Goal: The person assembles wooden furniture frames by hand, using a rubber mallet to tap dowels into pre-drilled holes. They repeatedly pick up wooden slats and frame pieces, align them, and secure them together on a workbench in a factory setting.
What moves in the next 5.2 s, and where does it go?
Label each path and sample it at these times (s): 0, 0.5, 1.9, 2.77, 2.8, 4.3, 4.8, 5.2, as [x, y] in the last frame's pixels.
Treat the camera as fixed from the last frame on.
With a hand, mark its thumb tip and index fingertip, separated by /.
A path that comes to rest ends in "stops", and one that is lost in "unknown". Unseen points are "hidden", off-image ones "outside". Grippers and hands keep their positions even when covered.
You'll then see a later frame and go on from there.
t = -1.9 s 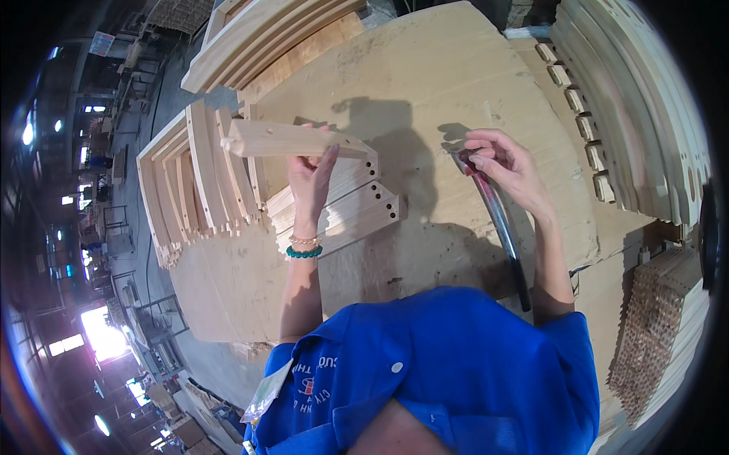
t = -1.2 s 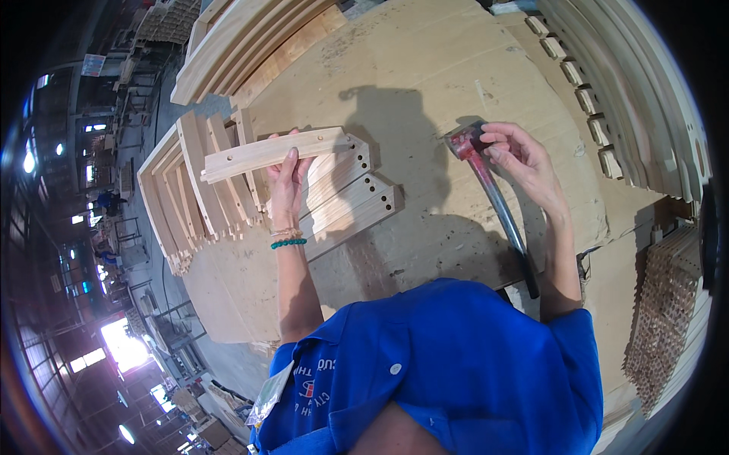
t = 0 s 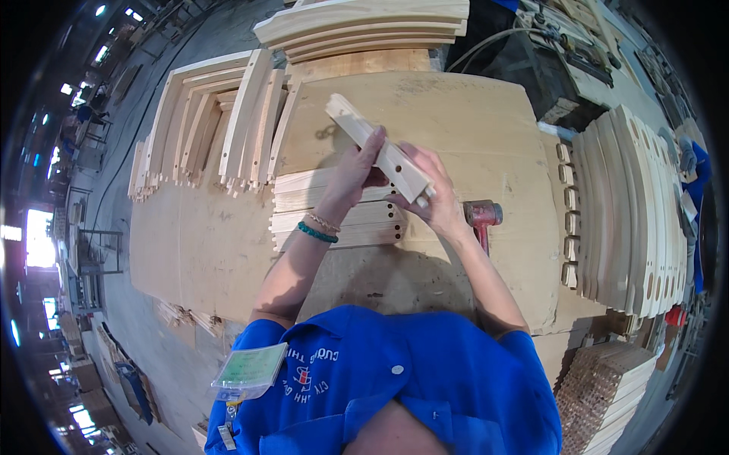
red-headed rubber mallet: [483, 231] [483, 231] [487, 243] [451, 12] [413, 65] [545, 238] [532, 241] [650, 158]
curved wooden crossbar with dowels: [379, 150] [351, 125] [369, 124] [395, 124] [396, 123] [334, 156] [332, 163] [379, 161]
straight wooden leg with holes: [313, 179] [313, 179] [313, 179] [313, 179] [313, 179] [313, 179] [313, 179] [337, 202]
straight wooden leg with holes: [308, 198] [308, 198] [308, 198] [308, 198] [308, 198] [258, 143] [263, 152] [283, 140]
left hand: [378, 128]/[386, 147] [367, 145]/[358, 122] [392, 150]/[374, 133] [405, 154]/[382, 120] [405, 155]/[384, 122] [244, 173]/[243, 154] [250, 179]/[250, 159] [276, 149]/[286, 127]
right hand: [397, 193]/[405, 155] [390, 128]/[389, 96] [480, 248]/[488, 233] [464, 44]/[462, 22] [450, 89]/[453, 68] [535, 229]/[538, 210] [523, 234]/[520, 216] [647, 72]/[588, 71]

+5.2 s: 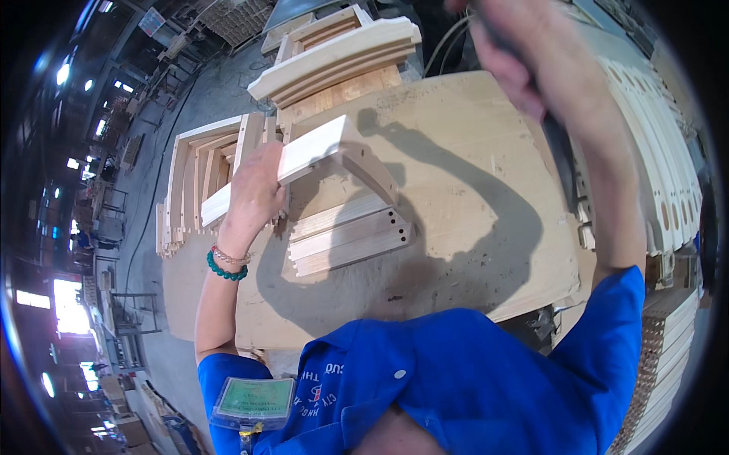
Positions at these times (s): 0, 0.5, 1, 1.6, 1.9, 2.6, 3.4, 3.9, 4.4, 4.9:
red-headed rubber mallet: [513, 51] [372, 139] [392, 133] [453, 288] stops
curved wooden crossbar with dowels: [370, 171] [367, 181] [366, 177] [159, 205] [169, 195] [198, 118] stops
straight wooden leg with holes: [338, 213] [332, 215] [331, 217] [174, 312] [172, 295] [174, 177] [163, 178] stops
straight wooden leg with holes: [279, 167] [292, 174] [286, 168] [273, 212] [279, 215] [261, 158] [229, 158] stops
pair of straight wooden legs: [350, 242] [350, 242] [350, 242] [350, 242] [350, 242] [350, 242] [305, 253] [253, 273] stops
left hand: [277, 177]/[281, 157] [297, 170]/[298, 156] [293, 157]/[293, 147] [156, 290]/[150, 280] [161, 265]/[160, 256] [188, 142]/[191, 141] [296, 287]/[291, 254] [248, 285]/[244, 262] [502, 233]/[512, 205] [643, 137]/[643, 162]
right hand: outside/[469, 23] [359, 102]/[407, 126] [395, 100]/[427, 136] [455, 293]/[457, 275] [293, 265]/[282, 204] [237, 155]/[256, 130] [311, 269]/[301, 238] [616, 222]/[628, 210] [663, 218]/[668, 221] [669, 214]/[677, 221]

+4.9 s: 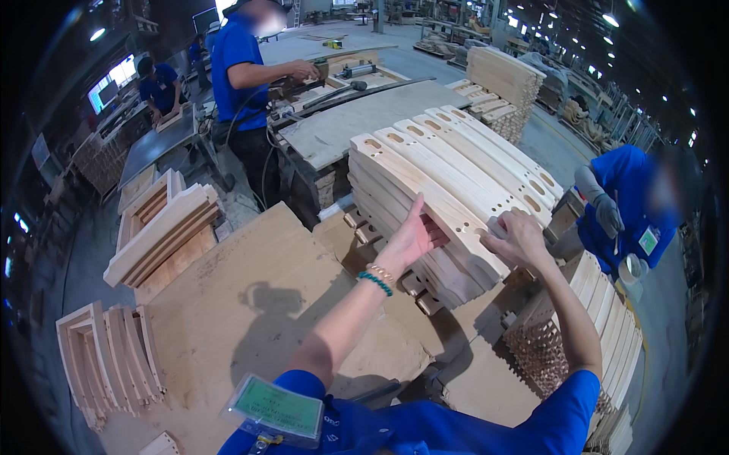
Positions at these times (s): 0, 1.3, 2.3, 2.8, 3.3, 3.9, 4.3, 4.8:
wide wooden slat with oval slots: [447, 191] [277, 334] stops
wide wooden slat with oval slots: [424, 205] [257, 295] [263, 311] [269, 316] stops
wide wooden slat with oval slots: hidden hidden [447, 172] [460, 161] [235, 155] [255, 283] [254, 295] [254, 295]
wide wooden slat with oval slots: hidden hidden hidden hidden hidden [493, 161] [408, 127] [206, 183]
left hand: [427, 194]/[446, 210] [254, 304]/[249, 280] [234, 305]/[236, 302] [253, 279]/[253, 267] [238, 166]/[241, 159] [250, 277]/[248, 278] [277, 235]/[276, 216] [197, 160]/[206, 162]
right hand: [490, 241]/[508, 235] [300, 277]/[298, 274] [273, 252]/[271, 243] [454, 170]/[470, 155] [295, 160]/[305, 149] [493, 179]/[506, 177] [428, 151]/[440, 147] [317, 180]/[319, 170]

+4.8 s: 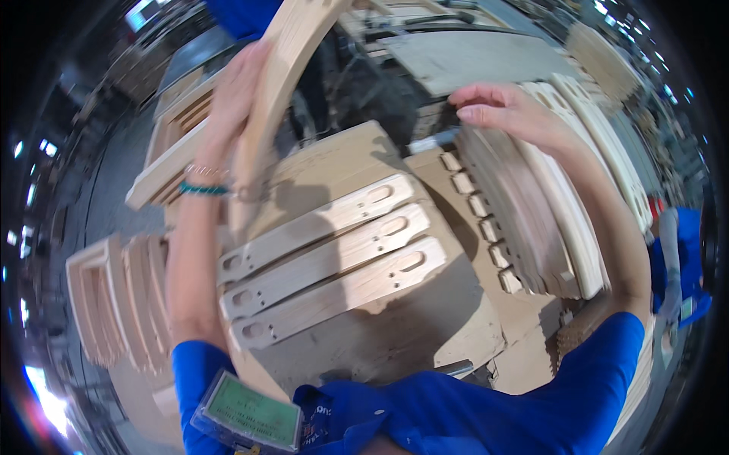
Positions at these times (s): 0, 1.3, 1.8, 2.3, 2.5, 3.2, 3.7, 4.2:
wide wooden slat with oval slots: [276, 85] [293, 208] stops
wide wooden slat with oval slots: hidden [497, 68] [254, 65] [286, 175] [285, 182] [278, 184] stops
wide wooden slat with oval slots: hidden hidden [612, 137] [601, 136] [598, 123] [439, 337] [334, 343] [336, 341]
left hand: [268, 51]/[278, 57] [441, 80]/[413, 43] [232, 78]/[236, 86] [286, 164]/[279, 166] [278, 176]/[275, 168] [266, 397]/[257, 387] [270, 415]/[268, 411] [95, 320]/[82, 309]
right hand: [465, 114]/[455, 98] [488, 65]/[498, 54] [557, 91]/[570, 81] [609, 148]/[618, 147] [608, 137]/[619, 134] [465, 325]/[465, 303] [346, 336]/[346, 336] [371, 355]/[382, 354]

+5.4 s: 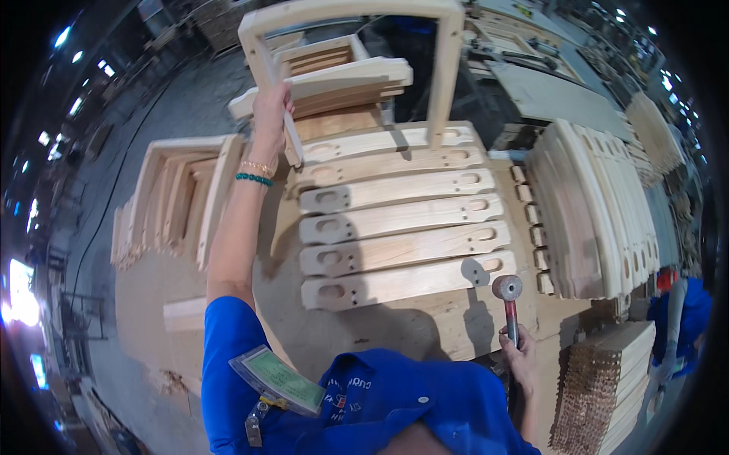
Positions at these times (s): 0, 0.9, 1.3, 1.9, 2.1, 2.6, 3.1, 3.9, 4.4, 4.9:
red-headed rubber mallet: [511, 321] [508, 283] [496, 245] [511, 76] [535, 68] [541, 63] [539, 38] [426, 53] [468, 164] [432, 320]
curved wooden crossbar with dowels: [347, 7] [399, 43] [410, 48] [400, 51] [398, 49] [400, 49] [397, 52] [391, 70] [387, 55] outside
straight wooden leg with holes: [271, 91] [327, 91] [335, 87] [329, 96] [330, 94] [329, 97] [324, 96] [320, 111] [318, 100] [292, 80]
straight wooden leg with holes: [444, 77] [458, 94] [466, 99] [459, 97] [458, 98] [459, 98] [457, 98] [451, 109] [449, 97] [441, 37]
wide wooden slat with oval slots: [387, 141] [387, 141] [387, 141] [387, 141] [387, 141] [387, 141] [387, 141] [387, 141] [387, 141] [384, 126]
left hand: [286, 80]/[287, 87] [342, 91]/[337, 90] [349, 98]/[344, 94] [344, 104]/[340, 99] [345, 104]/[340, 100] [344, 107]/[339, 102] [340, 105]/[336, 100] [334, 114]/[330, 110] [334, 105]/[330, 103] [311, 69]/[305, 71]
right hand: [503, 337]/[503, 335] [504, 301]/[503, 297] [499, 265]/[495, 259] [517, 71]/[515, 89] [548, 72]/[536, 86] [565, 74]/[544, 90] [565, 33]/[537, 40] [428, 40]/[435, 64] [481, 183]/[484, 188] [440, 243]/[434, 204]

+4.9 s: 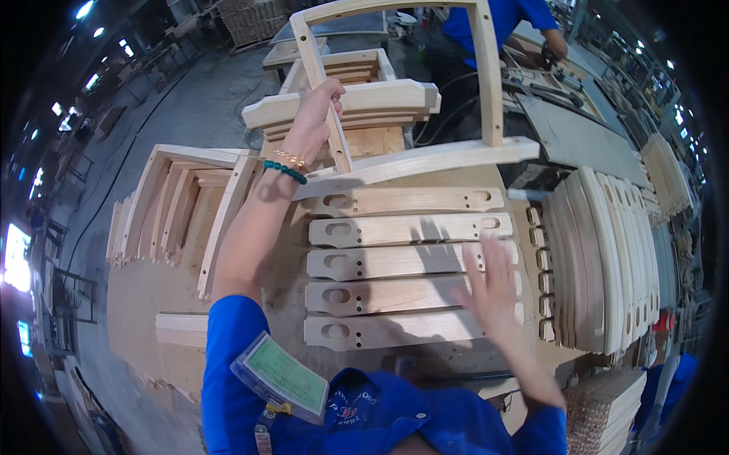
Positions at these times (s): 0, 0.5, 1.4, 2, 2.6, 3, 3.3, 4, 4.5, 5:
red-headed rubber mallet: [439, 373] [442, 373] [447, 372] [525, 373] [632, 229] [591, 165] [577, 172] [576, 204] [383, 117] hidden
curved wooden crossbar with dowels: [382, 2] [335, 21] [348, 46] stops
straight wooden leg with holes: [321, 97] [288, 57] [300, 69] stops
straight wooden leg with holes: [489, 71] [413, 37] [401, 56] stops
wide wooden slat with oval slots: [416, 163] [354, 83] [356, 93] stops
U-shaped wooden frame: [194, 173] [194, 173] [188, 73] [437, 91] [442, 113] [445, 112] [448, 111] [425, 111] [447, 102] [436, 117]
left hand: [343, 86]/[336, 88] [176, 64]/[169, 63] [125, 161]/[128, 162] [379, 140]/[370, 134] [373, 154]/[367, 144] [374, 154]/[369, 142] [376, 155]/[369, 142] [362, 147]/[359, 139] [368, 150]/[365, 139] [367, 154]/[364, 144]
right hand: [456, 294]/[459, 257] [379, 88]/[368, 64] [441, 387]/[439, 378] [504, 372]/[510, 364] [630, 219]/[612, 213] [583, 131]/[574, 147] [580, 143]/[575, 162] [586, 187]/[572, 214] [352, 99]/[383, 117] unknown

